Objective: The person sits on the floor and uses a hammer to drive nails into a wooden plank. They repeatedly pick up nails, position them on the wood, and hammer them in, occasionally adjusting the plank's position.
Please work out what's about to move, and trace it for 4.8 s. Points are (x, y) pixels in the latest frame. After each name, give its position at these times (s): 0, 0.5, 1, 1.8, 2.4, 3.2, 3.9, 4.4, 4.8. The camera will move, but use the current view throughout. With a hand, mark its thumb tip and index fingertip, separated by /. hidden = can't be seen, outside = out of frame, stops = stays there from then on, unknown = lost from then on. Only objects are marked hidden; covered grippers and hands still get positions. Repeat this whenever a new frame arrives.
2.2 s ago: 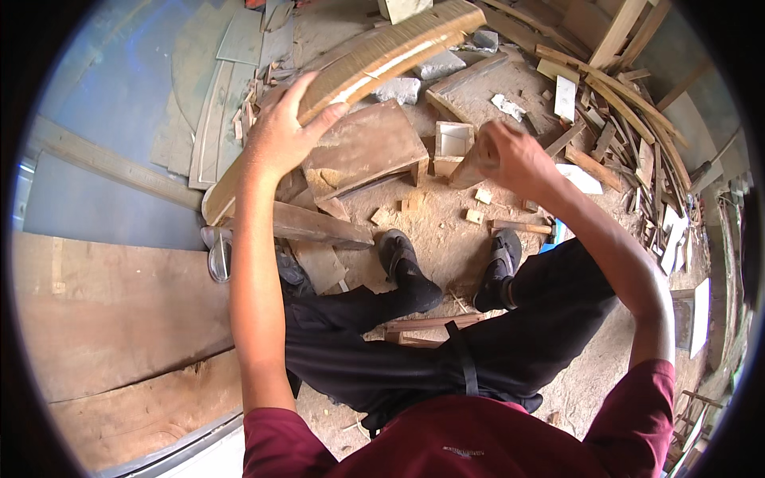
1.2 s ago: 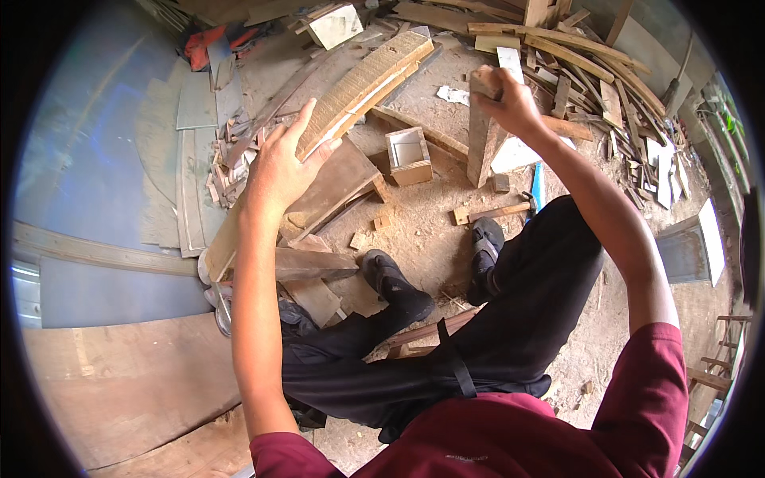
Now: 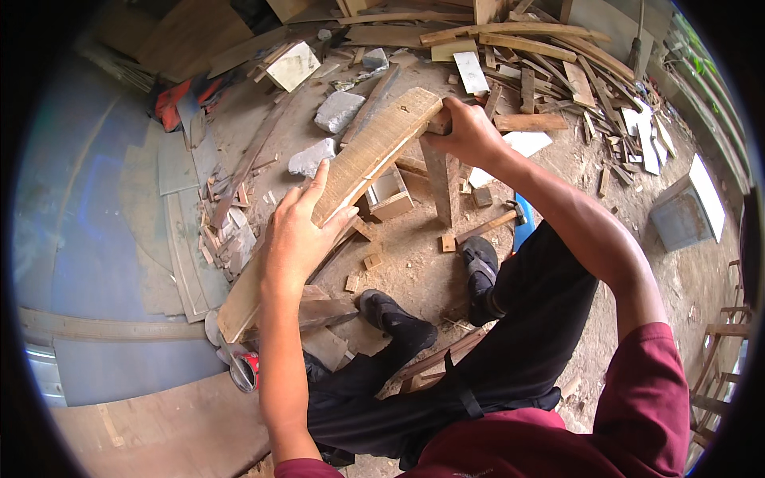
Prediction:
long wooden plank: (335, 191) (346, 183) (332, 199) (370, 165) (378, 152) (336, 222) (322, 255) (330, 250) (335, 241)
short wooden post: (442, 177) (447, 176) (453, 177) (446, 147) (441, 123) (458, 180) (448, 189) (458, 196) (453, 195)
left hand: (350, 211)/(325, 160) (367, 199)/(334, 154) (452, 138)/(408, 118) (454, 149)/(421, 121) (453, 153)/(418, 124) (459, 158)/(425, 100) (241, 377)/(222, 337) (237, 325)/(231, 312) (231, 331)/(227, 315)
right hand: (429, 139)/(441, 116) (434, 150)/(437, 108) (431, 157)/(432, 115) (433, 170)/(437, 124) (437, 171)/(435, 121) (443, 105)/(435, 108) (469, 92)/(454, 87) (498, 102)/(476, 96) (486, 107)/(462, 88)

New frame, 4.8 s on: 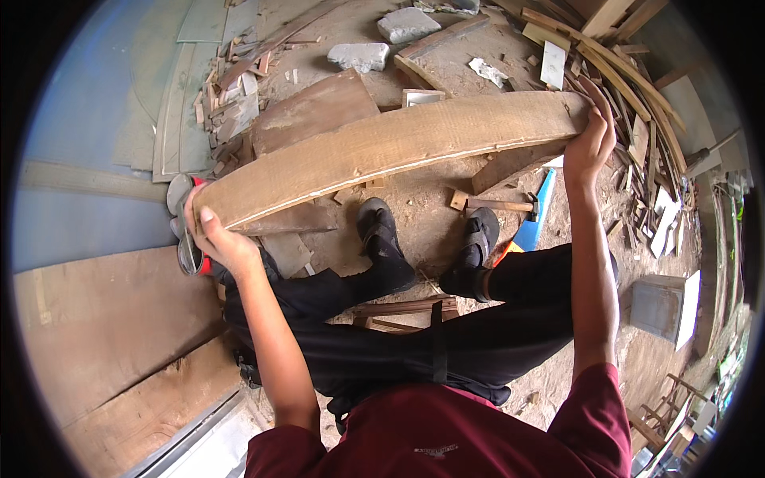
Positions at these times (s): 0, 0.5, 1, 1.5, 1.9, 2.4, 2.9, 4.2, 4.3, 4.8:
long wooden plank: (388, 143) (418, 131) (426, 131) (404, 137) (414, 141) (436, 126) (359, 145) (418, 119) (417, 123) (397, 137)
short wooden post: (516, 164) (527, 160) (536, 160) (525, 162) (530, 164) (534, 159) (516, 159) stops
left hand: (200, 208)/(201, 185) (201, 207)/(205, 184) (200, 205)/(202, 181) (348, 142)/(312, 72) (479, 161)/(466, 91) (475, 152)/(463, 84) (469, 128)/(467, 91) (281, 258)/(277, 258) (289, 258)/(284, 254) (282, 254)/(279, 250)
right hand: (598, 112)/(583, 80) (599, 111)/(566, 89) (582, 99)/(558, 88) (579, 100)/(562, 86) (599, 110)/(566, 93) (615, 125)/(567, 91) (573, 93)/(563, 81) (590, 112)/(592, 83) (594, 114)/(592, 82) (587, 102)/(582, 85)

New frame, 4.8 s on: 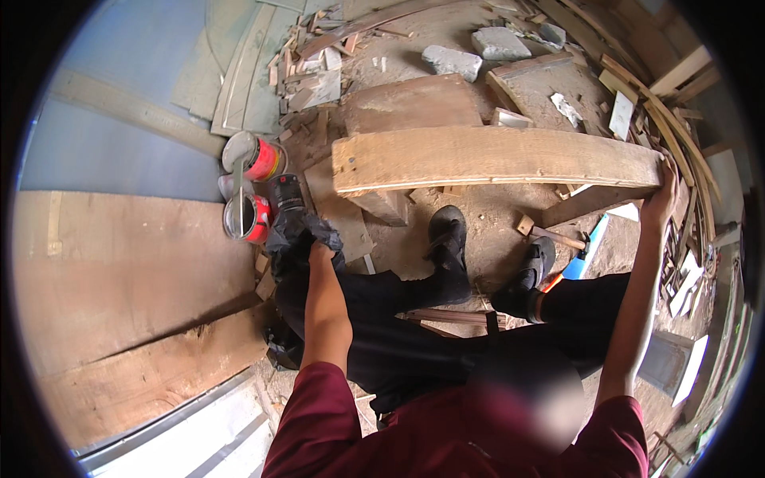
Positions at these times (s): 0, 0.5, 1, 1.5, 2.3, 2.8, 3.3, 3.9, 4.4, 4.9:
long wooden plank: (496, 155) (497, 163) (497, 159) (502, 159) (503, 154) (505, 151) (502, 152) (498, 156) (525, 154) (558, 142)
short wooden post: (592, 202) (595, 209) (592, 206) (595, 207) (596, 202) (596, 204) (595, 202) (592, 203) (609, 209) (618, 209)
small metal nail: hidden hidden hidden hidden hidden hidden hidden (373, 210) (658, 171) (659, 153)
left hand: (334, 239)/(330, 233) (340, 225)/(328, 227) (341, 236)/(336, 227) (355, 236)/(342, 238) (340, 244)/(333, 244) (343, 251)/(338, 250) (323, 230)/(314, 230) (370, 216)/(362, 201) (660, 169)/(654, 165) (657, 154)/(655, 154)
right hand: (662, 171)/(661, 155) (666, 180)/(669, 161) (663, 181)/(667, 159) (664, 183)/(668, 161) (660, 175)/(668, 158) (659, 178)/(665, 157) (661, 173)/(664, 156) (658, 163)/(652, 148) (661, 161)/(647, 145) (675, 174)/(647, 141)

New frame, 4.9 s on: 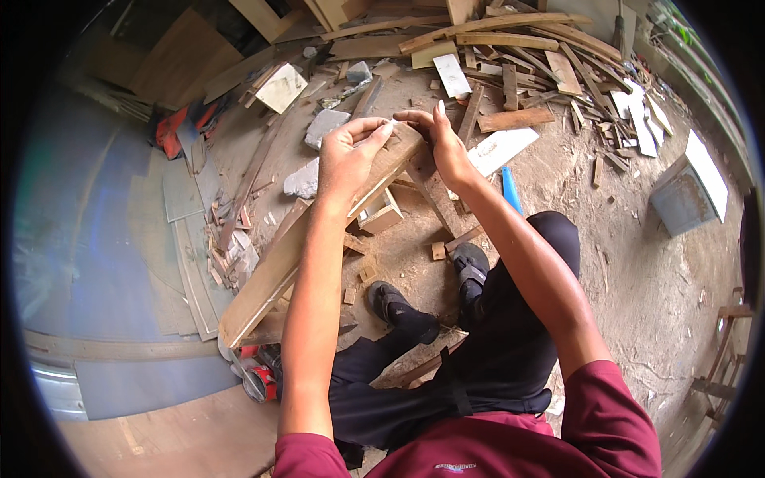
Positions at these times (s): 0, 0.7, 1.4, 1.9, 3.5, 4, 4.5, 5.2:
claw hammer with wooden handle: (466, 237) (466, 237) (466, 237) (466, 237) (466, 237) (482, 227) (493, 223) (499, 214)
small metal nail: (392, 123) (394, 124) (401, 121) (406, 128) (396, 134) (399, 130) (409, 129) (394, 129)
left hand: (388, 128)/(394, 126) (400, 134)/(400, 128) (424, 159)/(395, 136) (410, 138)/(402, 128) (404, 138)/(401, 139) (401, 134)/(396, 138) (412, 136)/(408, 134) (400, 130)/(394, 129)
right hand: (438, 104)/(397, 115) (399, 128)/(398, 120) (406, 118)/(405, 112) (411, 122)/(408, 112) (473, 235)/(478, 238) (469, 229)/(484, 240) (479, 224)/(487, 232) (499, 236)/(497, 241)

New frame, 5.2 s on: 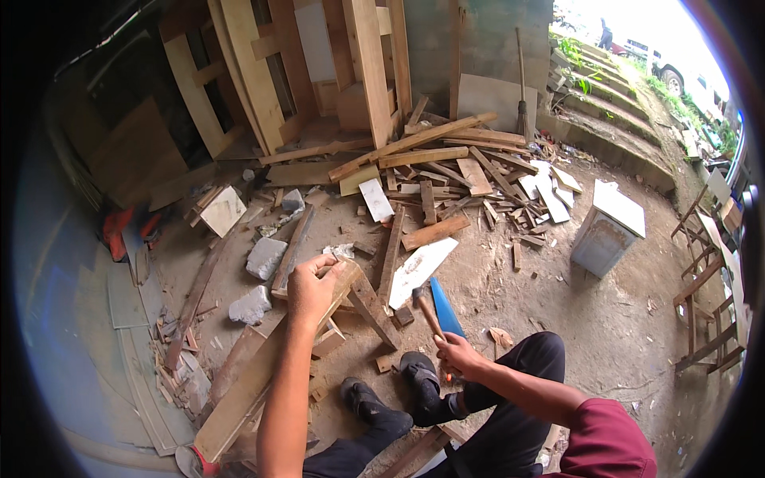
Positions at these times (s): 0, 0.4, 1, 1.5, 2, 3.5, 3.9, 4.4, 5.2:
long wooden plank: (270, 356) (270, 356) (270, 356) (270, 356) (270, 356) (280, 375) stops
claw hammer with wooden handle: (432, 320) (391, 264) (369, 260) (360, 281) (369, 250) (369, 275) (373, 263) (368, 299) (439, 126)
small metal nail: (336, 263) (345, 266) (342, 271) (342, 271) (344, 271) (348, 276) stops
left hand: (341, 264)/(336, 263) (347, 267)/(339, 261) (355, 265)/(348, 263) (352, 267)/(345, 265) (355, 268)/(348, 265) (375, 288)/(342, 268) stops
right hand: (435, 338)/(434, 343) (433, 292)/(433, 285) (437, 274)/(438, 264) (433, 282)/(432, 268) (436, 271)/(442, 266) (440, 281)/(450, 278) (438, 284)/(451, 283) (447, 300)/(458, 298) (447, 225)/(448, 230)

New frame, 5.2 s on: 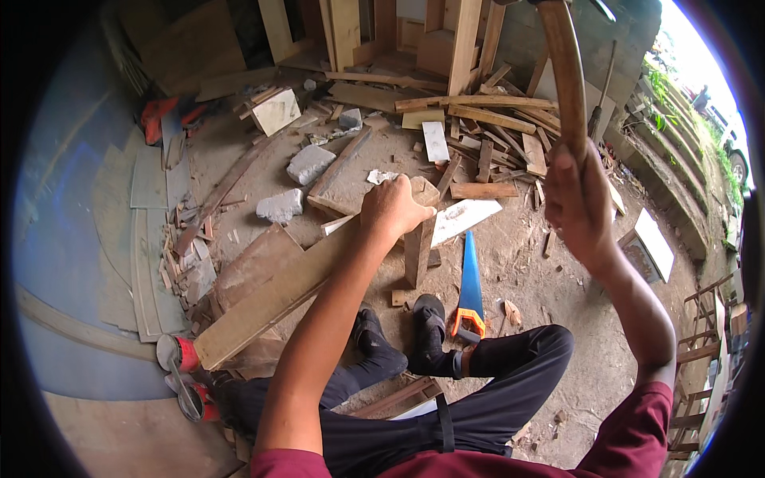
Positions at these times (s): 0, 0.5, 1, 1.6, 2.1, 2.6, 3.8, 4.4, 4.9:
claw hammer with wooden handle: (570, 84) (582, 73) (559, 74) (567, 72) (549, 69) (515, 73) (566, 98) (501, 244) (509, 291)
left hand: (430, 213)/(406, 190) (430, 211)/(404, 193) (434, 216)/(397, 171) (447, 206)/(385, 157) (371, 156)/(376, 147) (385, 159)/(389, 150) (383, 158)/(389, 151) (423, 184)/(414, 167) (305, 354)/(295, 344)
right hand: (548, 169)/(541, 176) (576, 138)/(569, 153) (561, 134)/(555, 151) (557, 132)/(545, 138) (551, 123)/(550, 146) (537, 133)/(529, 154) (569, 153)/(560, 184) (499, 266)/(489, 281) (503, 295)/(498, 306)

